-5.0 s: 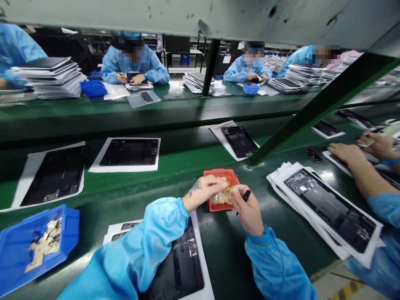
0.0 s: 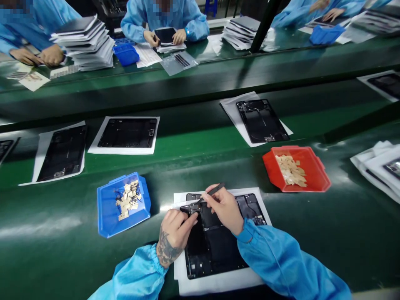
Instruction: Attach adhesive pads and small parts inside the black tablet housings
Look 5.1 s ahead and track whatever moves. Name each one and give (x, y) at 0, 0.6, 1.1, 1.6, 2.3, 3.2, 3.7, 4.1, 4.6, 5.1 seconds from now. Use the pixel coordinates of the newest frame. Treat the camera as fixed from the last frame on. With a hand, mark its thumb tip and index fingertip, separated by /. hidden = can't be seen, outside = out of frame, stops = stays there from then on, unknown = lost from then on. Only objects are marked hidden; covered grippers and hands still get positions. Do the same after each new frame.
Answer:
black tweezers: (209, 193) (209, 196) (209, 195) (209, 196) (208, 196) (214, 202) (219, 202) (215, 196) (215, 195) (213, 198)
left hand: (192, 220)/(199, 214) (191, 222)/(195, 216) (192, 222)/(196, 217) (192, 221)/(196, 215) (192, 218)/(193, 207) (194, 219)/(193, 207) (195, 222)/(197, 210) (194, 221)/(198, 211) (194, 221)/(198, 211) (195, 221)/(198, 207)
right hand: (204, 194)/(207, 193) (203, 197)/(206, 196) (203, 197)/(205, 196) (202, 197)/(205, 196) (202, 197)/(205, 196) (208, 203)/(206, 203) (209, 203)/(210, 203) (208, 197)/(210, 195) (208, 195)/(211, 194) (207, 199)/(209, 197)

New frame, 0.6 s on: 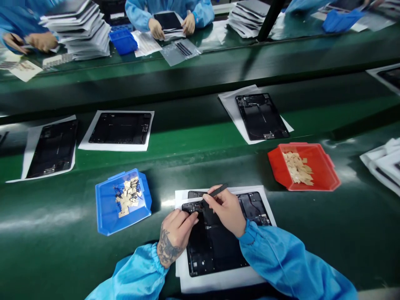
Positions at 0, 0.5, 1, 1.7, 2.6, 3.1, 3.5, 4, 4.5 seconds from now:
black tweezers: (212, 194) (212, 194) (212, 194) (211, 194) (217, 201) (222, 201) (218, 194) (218, 193) (216, 197)
left hand: (193, 220)/(197, 214) (194, 220)/(198, 215) (194, 219)/(198, 214) (194, 217)/(195, 205) (196, 217)/(195, 204) (197, 220)/(200, 208) (196, 219)/(200, 209) (196, 220)/(200, 209) (197, 219)/(200, 205)
right hand: (206, 195)/(208, 194) (205, 195)/(208, 194) (205, 195)/(208, 194) (204, 195)/(207, 194) (211, 202)/(209, 201) (212, 202)/(213, 202) (211, 196)/(213, 193) (210, 194)/(213, 192) (210, 197)/(212, 195)

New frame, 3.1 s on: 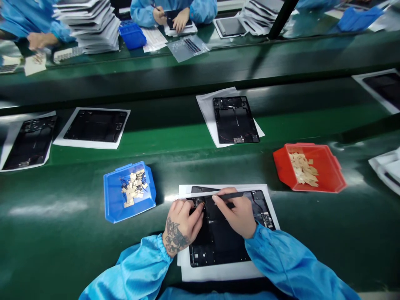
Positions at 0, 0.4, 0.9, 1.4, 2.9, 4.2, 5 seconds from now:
black tweezers: (226, 197) (222, 190) (222, 189) (220, 193) (220, 197) hidden hidden
black tablet housing on white sheet: (225, 231) (225, 231) (225, 231) (225, 231) (225, 231) (232, 244) (224, 185)
left hand: (200, 214)/(203, 203) (199, 213)/(203, 204) (199, 214)/(203, 203) (199, 213)/(203, 200) (198, 215)/(205, 204) (201, 204)/(200, 191) (185, 193)/(184, 179)
right hand: (216, 197)/(217, 197) (215, 191)/(217, 189) (214, 189)/(217, 188) (214, 193)/(216, 191) (213, 197)/(214, 197) (259, 218)/(235, 218) (241, 156)/(233, 155)

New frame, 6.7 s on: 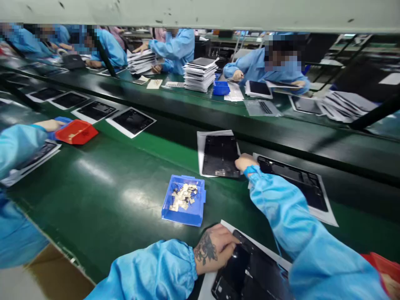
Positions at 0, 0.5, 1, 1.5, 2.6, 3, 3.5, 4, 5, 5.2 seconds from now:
black tablet housing on white sheet: (221, 156) (293, 168) outside outside outside outside (253, 299) stops
left hand: (233, 245)/(242, 245) (233, 243)/(243, 237) (243, 238)/(277, 262) (224, 243)/(225, 233) (224, 241)/(225, 227) (222, 240)/(226, 227) (187, 196)/(185, 199) (185, 194)/(187, 193) (183, 191)/(177, 194) (183, 191)/(179, 193)
right hand: (236, 162)/(240, 161) (354, 185)/(343, 169) outside (316, 294)/(303, 280) (295, 279)/(291, 285) (290, 275)/(283, 276) (287, 274)/(280, 272) stops

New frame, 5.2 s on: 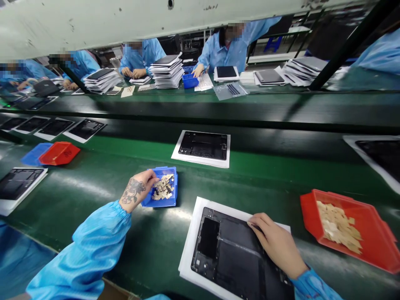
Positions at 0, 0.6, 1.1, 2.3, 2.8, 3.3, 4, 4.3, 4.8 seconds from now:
small flex cable with amber adhesive pad: hidden hidden hidden (374, 251) (379, 253) (375, 250) (390, 247) (384, 247) (374, 246)
left hand: (157, 178)/(154, 182) (156, 181)/(157, 184) (158, 184)/(161, 182) (399, 261)/(370, 246) (395, 261)/(365, 245) (394, 260)/(363, 250) (355, 228)/(357, 233) (386, 238)/(380, 240) (377, 244)/(368, 245)
right hand: (253, 225)/(249, 226) (253, 225)/(250, 227) (262, 230)/(254, 226) (379, 256)/(364, 257) (384, 259)/(370, 261) (375, 254)/(367, 259) outside/(394, 261) outside/(389, 263) (389, 253)/(380, 255)

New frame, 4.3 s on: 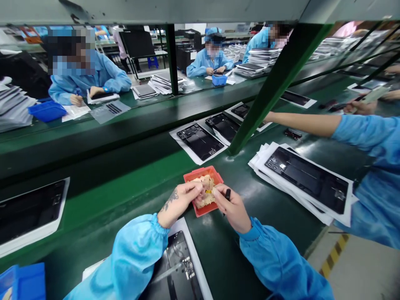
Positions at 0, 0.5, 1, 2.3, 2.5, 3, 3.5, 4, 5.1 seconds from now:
black tweezers: (227, 195) (228, 197) (224, 199) (152, 216) (121, 257) outside outside (152, 227) (139, 236)
small flex cable with amber adhesive pad: (208, 191) (206, 193) (205, 197) (91, 265) (81, 271) (83, 280) (72, 296) (132, 262) (126, 266)
left hand: (203, 187)/(208, 186) (203, 193)/(204, 195) (204, 198)/(206, 200) (81, 271)/(102, 253) (70, 274)/(93, 257) (74, 284)/(95, 266) (72, 293)/(100, 271) (92, 276)/(109, 257) (104, 297)/(113, 287)
right hand: (214, 191)/(215, 198) (213, 192)/(212, 196) (209, 196)/(207, 201) (137, 218)/(138, 208) (110, 263)/(100, 252) outside outside (141, 236)/(148, 229) (129, 242)/(140, 236)

